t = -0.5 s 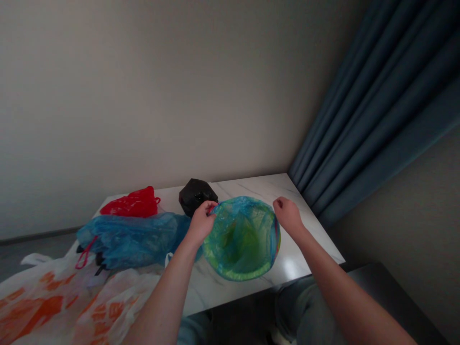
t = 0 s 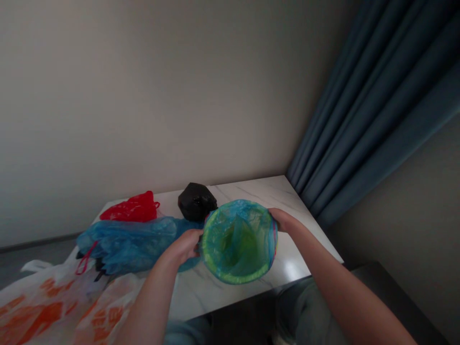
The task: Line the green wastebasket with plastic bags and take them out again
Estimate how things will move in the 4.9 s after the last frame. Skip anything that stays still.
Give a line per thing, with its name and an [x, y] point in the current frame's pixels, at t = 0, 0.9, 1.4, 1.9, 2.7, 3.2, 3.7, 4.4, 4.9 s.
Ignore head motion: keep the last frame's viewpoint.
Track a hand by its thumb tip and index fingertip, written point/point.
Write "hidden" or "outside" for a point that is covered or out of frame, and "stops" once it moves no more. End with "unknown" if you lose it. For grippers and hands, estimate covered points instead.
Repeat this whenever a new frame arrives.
blue plastic bag with red drawstring: [240, 240] [241, 240] [245, 234] [245, 235] [243, 234] [242, 234] [234, 232] [233, 234] [235, 222]
left hand: [210, 234]/[209, 238] [206, 222]/[208, 227] [216, 218]/[216, 219] [216, 216]/[218, 213] [211, 227]/[211, 231] [215, 243]/[212, 245] [210, 228]/[205, 236] [209, 220]/[212, 213] [201, 213]/[203, 210]
right hand: [260, 214]/[259, 217] [265, 210]/[263, 216] [270, 202]/[270, 201] [266, 201]/[264, 199] [271, 197]/[269, 199] unknown

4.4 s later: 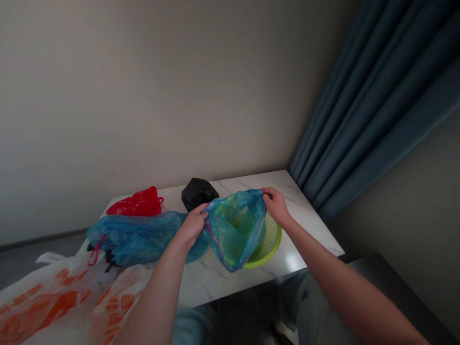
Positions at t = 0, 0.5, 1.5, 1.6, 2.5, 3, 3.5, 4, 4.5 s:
blue plastic bag with red drawstring: [236, 226] [238, 215] [230, 219] [230, 219] [240, 222] [244, 219] [249, 213] [249, 218] [249, 217]
left hand: [213, 213]/[215, 207] [205, 206]/[206, 204] [201, 210]/[198, 204] [200, 207]/[196, 204] [211, 209]/[207, 197] [206, 212]/[205, 208] [215, 216]/[214, 203] [213, 221]/[210, 223] [216, 218]/[216, 220]
right hand: [264, 195]/[259, 194] [272, 196]/[269, 196] [250, 227]/[251, 224] [248, 227]/[248, 224] [258, 193]/[260, 192] [279, 188]/[282, 187] [290, 188]/[295, 189] [279, 186]/[278, 189] [279, 184]/[279, 186]

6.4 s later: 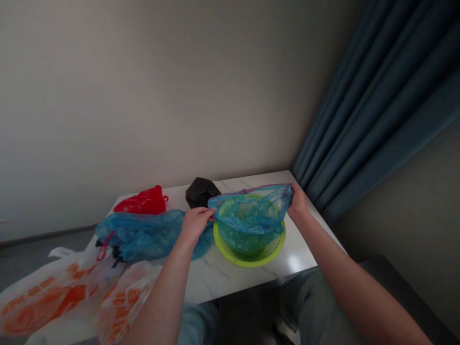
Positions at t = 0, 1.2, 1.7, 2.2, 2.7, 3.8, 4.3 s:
left hand: [217, 209]/[214, 214] [202, 195]/[201, 187] [206, 203]/[204, 200] [204, 205]/[201, 195] [213, 203]/[211, 200] [201, 196]/[202, 194] [207, 196]/[201, 189]

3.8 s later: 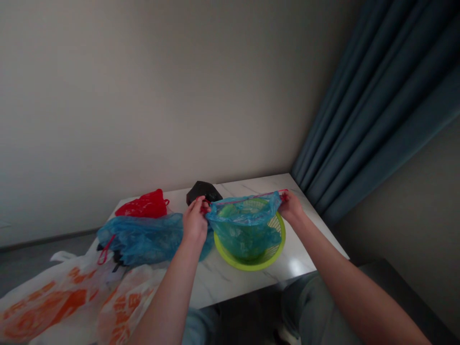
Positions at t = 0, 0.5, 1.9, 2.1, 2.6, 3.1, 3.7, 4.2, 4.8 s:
blue plastic bag with red drawstring: [245, 223] [247, 221] [251, 243] [251, 242] [249, 238] [249, 237] [249, 238] [249, 238] [246, 223]
left hand: [202, 199]/[204, 197] [208, 199]/[202, 192] [241, 207]/[245, 201] [241, 208]/[243, 199] [245, 205]/[245, 202] [246, 207]/[245, 213] [236, 208]/[239, 207] [238, 212]/[241, 215] [207, 202]/[201, 202]
right hand: [282, 191]/[285, 195] [285, 189]/[288, 187] [241, 209]/[239, 214] [241, 206]/[238, 211] [245, 201]/[244, 210] [246, 200]/[248, 208] [248, 214]/[243, 219] [242, 215]/[238, 214] [267, 196]/[266, 204]

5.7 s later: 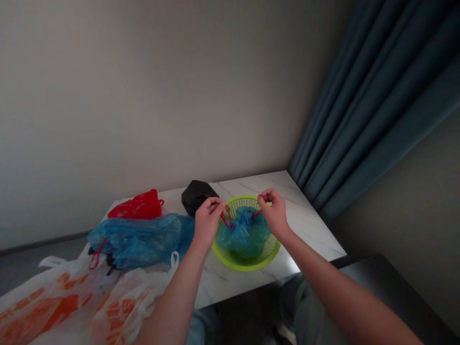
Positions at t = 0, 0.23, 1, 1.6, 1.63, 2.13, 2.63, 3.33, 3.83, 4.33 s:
blue plastic bag with red drawstring: [244, 235] [244, 237] [252, 244] hidden hidden [130, 248] outside stops
white plastic bag with orange print: [127, 306] [127, 306] [127, 306] [127, 306] [127, 306] [127, 306] [127, 306] outside outside outside
left hand: [225, 203]/[222, 203] [235, 203]/[234, 200] [250, 211]/[247, 203] [57, 30]/[32, 8] [29, 17]/outside [63, 211]/[56, 200] [137, 292]/[146, 277] outside/[73, 340] outside unknown
right hand: [260, 197]/[262, 198] [244, 208]/[245, 209] [261, 221]/[253, 212] [287, 233]/[283, 231] [285, 232]/[282, 231] [270, 233]/[268, 233] [266, 232]/[265, 236] [268, 237]/[266, 240] [252, 344]/[240, 306] outside

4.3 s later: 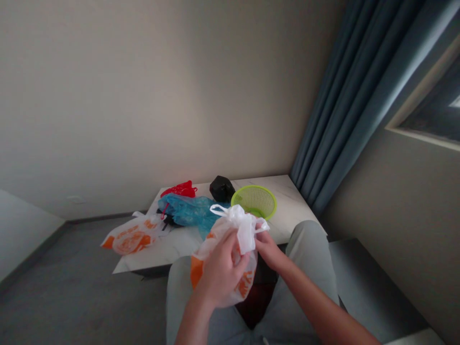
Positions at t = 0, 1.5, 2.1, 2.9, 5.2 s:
white plastic bag with orange print: [229, 251] [247, 229] [243, 225] [246, 211] [255, 201]
left hand: [246, 249]/[249, 233] [218, 232]/[217, 228] [196, 233]/[192, 226] [221, 200]/[217, 188] [230, 191]/[227, 187]

